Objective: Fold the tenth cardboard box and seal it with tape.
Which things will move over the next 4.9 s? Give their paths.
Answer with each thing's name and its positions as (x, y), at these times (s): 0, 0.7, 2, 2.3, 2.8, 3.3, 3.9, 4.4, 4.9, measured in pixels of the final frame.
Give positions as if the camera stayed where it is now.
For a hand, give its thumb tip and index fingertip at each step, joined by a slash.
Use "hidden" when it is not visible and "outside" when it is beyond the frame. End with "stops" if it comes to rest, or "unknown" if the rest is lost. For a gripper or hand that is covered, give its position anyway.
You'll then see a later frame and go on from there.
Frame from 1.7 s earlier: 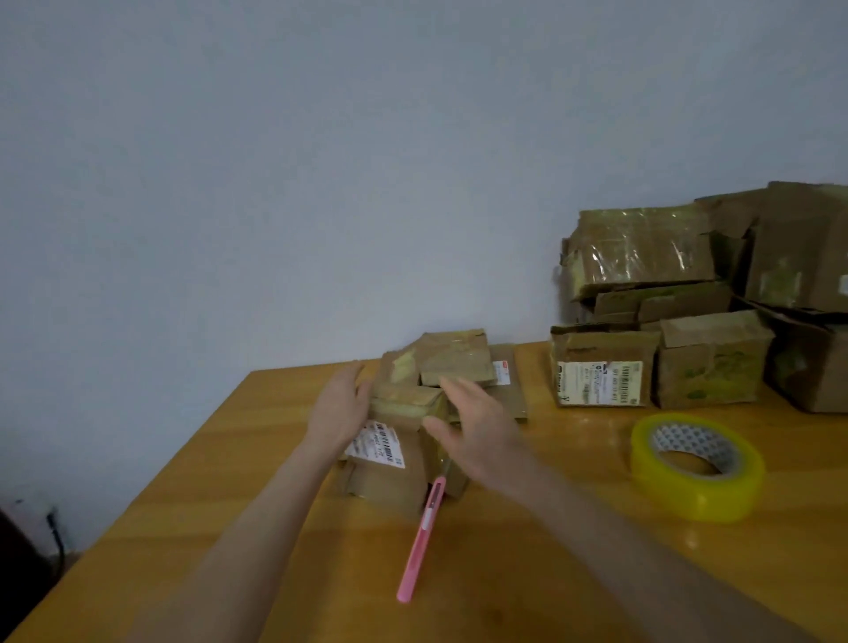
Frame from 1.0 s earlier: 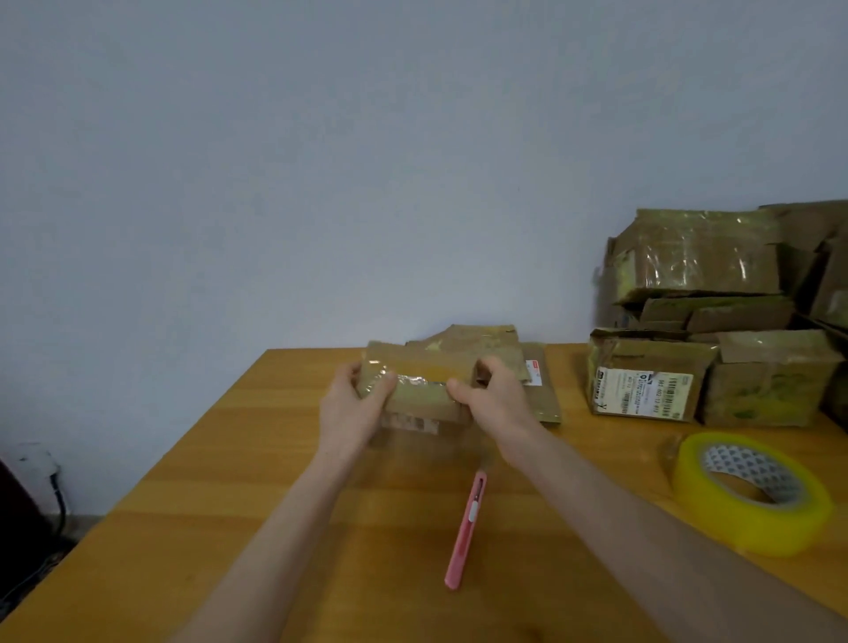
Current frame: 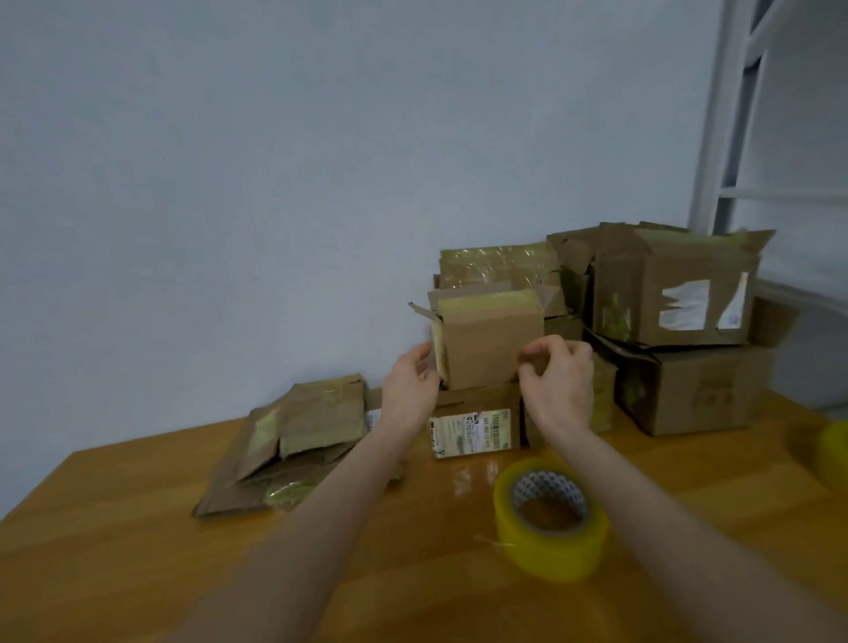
small brown cardboard box with old tape patches: (307, 422) (287, 418) outside (96, 640) (188, 617) (199, 609) (203, 612) (206, 615) (226, 606)
left hand: (432, 364)/(428, 338) (250, 435)/(234, 434) outside (72, 593)/(66, 529) (169, 555)/(172, 538) (157, 548)/(193, 521) (222, 545)/(239, 486) (226, 571)/(235, 489) (230, 561)/(234, 495)
right hand: (527, 359)/(529, 346) (320, 416)/(334, 415) (58, 623)/(90, 559) (153, 598)/(192, 481) (213, 573)/(251, 477) (218, 587)/(251, 514) (219, 587)/(256, 497) (225, 575)/(247, 499) (522, 560)/(514, 496)

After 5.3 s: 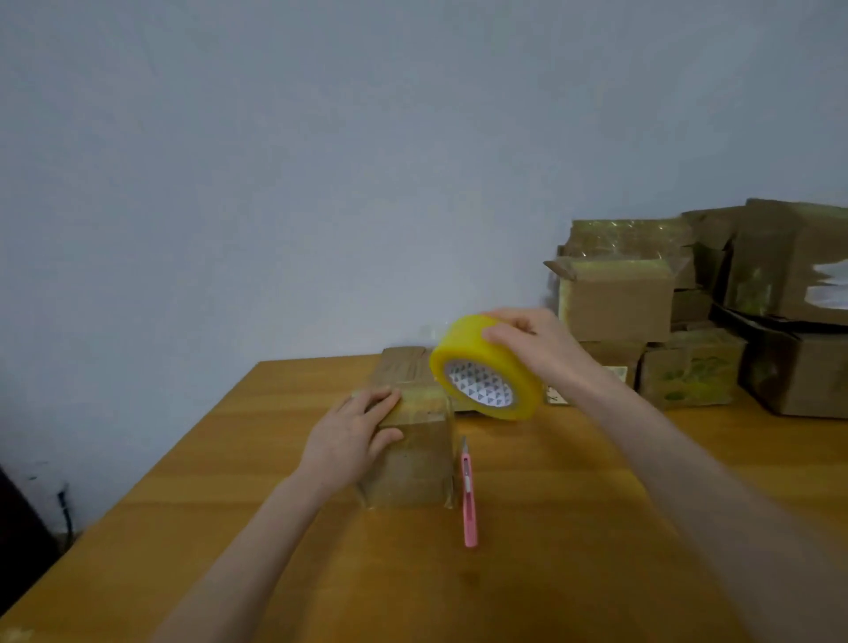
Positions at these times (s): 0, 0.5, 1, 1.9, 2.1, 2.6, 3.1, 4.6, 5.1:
yellow tape roll: (486, 367) (402, 349) (388, 333) (424, 321) (472, 325) (533, 399) stops
left hand: (409, 428)/(398, 389) (370, 330)/(375, 346) (337, 351)/(347, 358) (348, 343)/(349, 356) (376, 338)/(375, 351) (422, 339)/(421, 352) (378, 336)/(375, 346) (378, 323)/(379, 335) (375, 388)/(364, 397)
right hand: (481, 328)/(463, 322) (376, 317)/(381, 319) (402, 328)/(418, 309) (444, 317)/(463, 296) (476, 326)/(509, 304) (484, 373)/(483, 368) (380, 358)/(381, 367) (406, 355)/(412, 358) (404, 385)/(431, 382)

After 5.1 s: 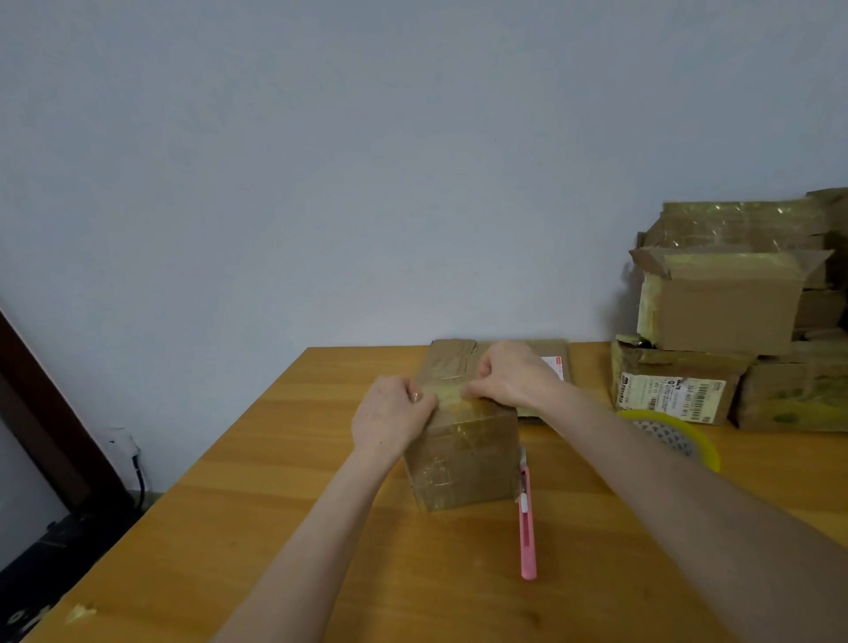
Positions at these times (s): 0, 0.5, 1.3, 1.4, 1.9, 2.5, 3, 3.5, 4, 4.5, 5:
small brown cardboard box with old tape patches: (462, 447) (466, 444) (438, 425) stops
yellow tape roll: (666, 447) (666, 447) (658, 450) (671, 433) (708, 421) outside outside outside outside stops
yellow tape roll: hidden hidden hidden hidden hidden outside outside outside outside (749, 379) (615, 400)
left hand: (428, 393)/(417, 403) (442, 403)/(429, 371) (604, 373)/(585, 370) (621, 371)/(603, 367) (650, 395)/(645, 354) (846, 419)/(798, 376) outside outside outside (772, 426)/(707, 342) (535, 365)/(539, 373)
right hand: (460, 391)/(491, 391) (474, 379)/(493, 372) (653, 458)/(636, 424) (664, 447)/(650, 415) (679, 450)/(671, 419) outside outside outside outside (833, 364)/(773, 357) (659, 446)/(645, 383)

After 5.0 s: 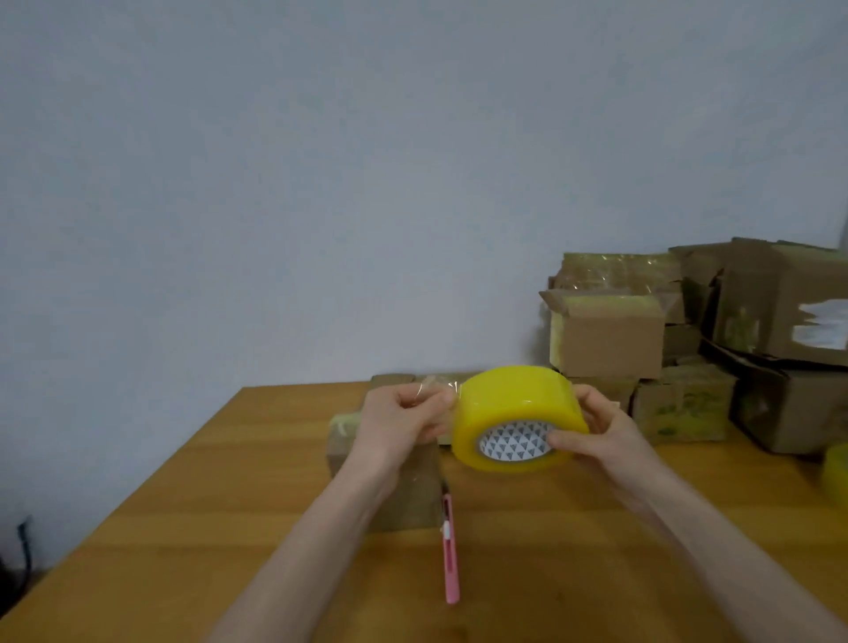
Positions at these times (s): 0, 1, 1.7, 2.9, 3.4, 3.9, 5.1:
yellow tape roll: (518, 419) (528, 388) (541, 379) (461, 369) (456, 377) (454, 379) (564, 469)
left hand: (454, 392)/(458, 399) (405, 357)/(404, 349) (492, 269)/(489, 287) (301, 411)/(303, 424) (317, 422)/(305, 409) (408, 466)/(393, 398) (448, 469)/(446, 405)
right hand: (548, 454)/(545, 404) (561, 393)/(544, 365) (601, 361)/(542, 381) (433, 358)/(432, 322) (421, 361)/(423, 316) (476, 383)/(478, 357) (566, 453)/(559, 424)

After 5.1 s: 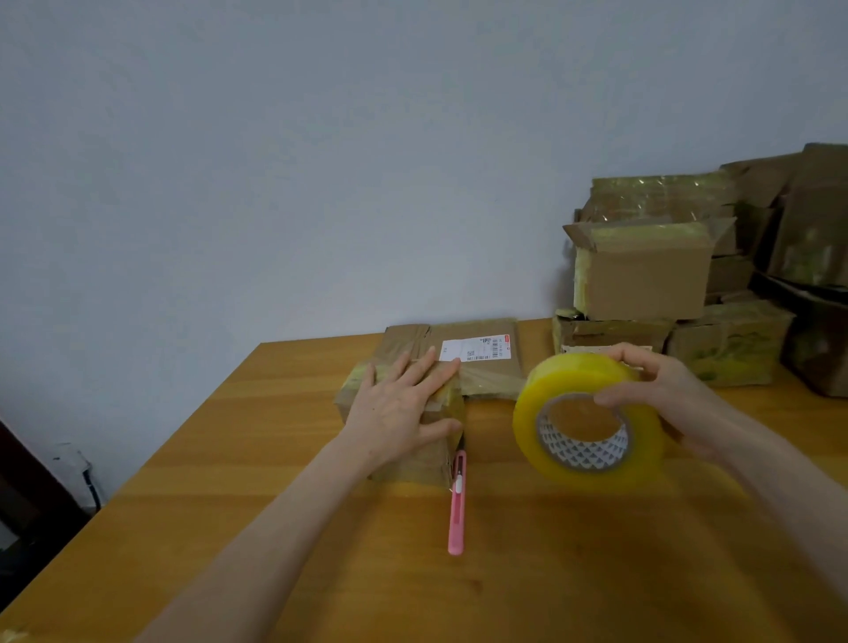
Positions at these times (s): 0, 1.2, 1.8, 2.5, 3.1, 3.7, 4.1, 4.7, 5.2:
small brown cardboard box with old tape patches: (404, 424) (400, 426) (425, 445) (425, 445) (413, 448) (389, 407) (381, 424) (381, 445) (383, 462)
yellow tape roll: (587, 422) (554, 439) (551, 439) (555, 438) (546, 435) (518, 384) (506, 402) (508, 392) (526, 439)
pink utility knife: (457, 500) (457, 500) (439, 482) (410, 508) (385, 341) (341, 329) (330, 353) (374, 317) (421, 397)
left hand: (461, 421)/(458, 355) (430, 417)/(438, 366) (453, 487)/(426, 466) (391, 499)/(395, 499) (379, 358)/(382, 370) (344, 339)/(341, 367) (340, 366)/(346, 398) (376, 346)/(372, 368) (409, 406)/(398, 400)
right hand: (590, 404)/(583, 373) (549, 438)/(563, 394) (542, 431)/(559, 379) (550, 431)/(565, 378) (539, 424)/(556, 374) (516, 387)/(540, 339) (503, 407)/(529, 355) (505, 424)/(524, 368) (529, 416)/(547, 382)

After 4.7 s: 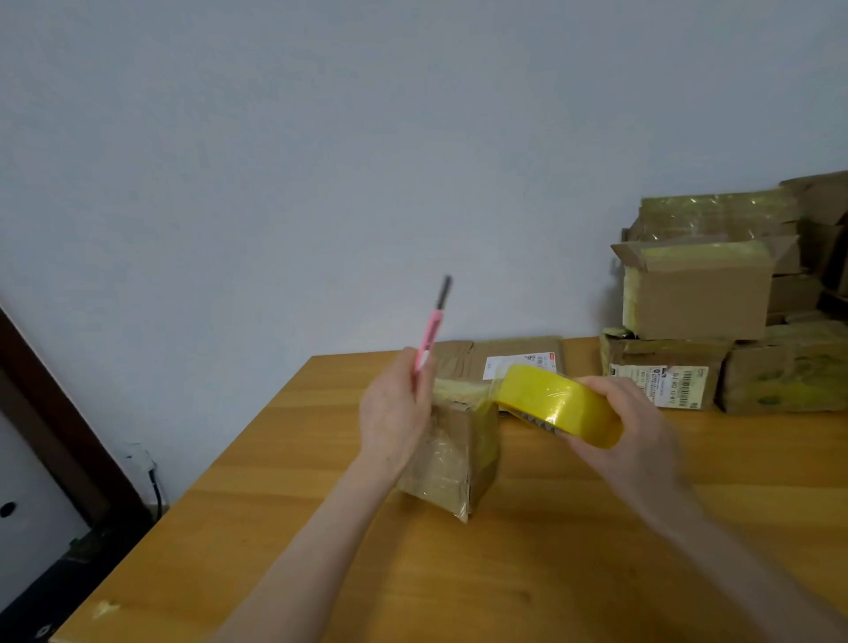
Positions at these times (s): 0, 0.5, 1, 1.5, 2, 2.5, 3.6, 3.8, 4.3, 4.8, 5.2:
small brown cardboard box with old tape patches: (448, 445) (449, 461) (464, 445) (475, 440) (506, 415) stops
yellow tape roll: (558, 407) (577, 453) (612, 471) (599, 472) (606, 475) (603, 477) (599, 476) (591, 470) (575, 443) (610, 437) (633, 436)
pink utility knife: (431, 331) (473, 407) (472, 382) (468, 366) (482, 420) (485, 426) (496, 436) (487, 439) (459, 477) (509, 468) (486, 505)
left hand: (429, 359)/(425, 380) (461, 417)/(448, 412) (457, 390)/(452, 396) (451, 382)/(455, 365) (454, 427)/(488, 395) (457, 422)/(485, 401) (470, 428)/(499, 421) (471, 425)/(491, 421) (456, 467)/(464, 460) (506, 465)/(518, 448) (558, 388)/(557, 398)
right hand: (554, 439)/(574, 384) (580, 431)/(598, 398) (615, 459)/(620, 405) (588, 466)/(601, 408) (598, 467)/(611, 409) (594, 467)/(609, 409) (591, 471)/(606, 411) (579, 467)/(597, 403) (572, 442)/(594, 381) (631, 447)/(658, 386) (656, 454)/(683, 392)

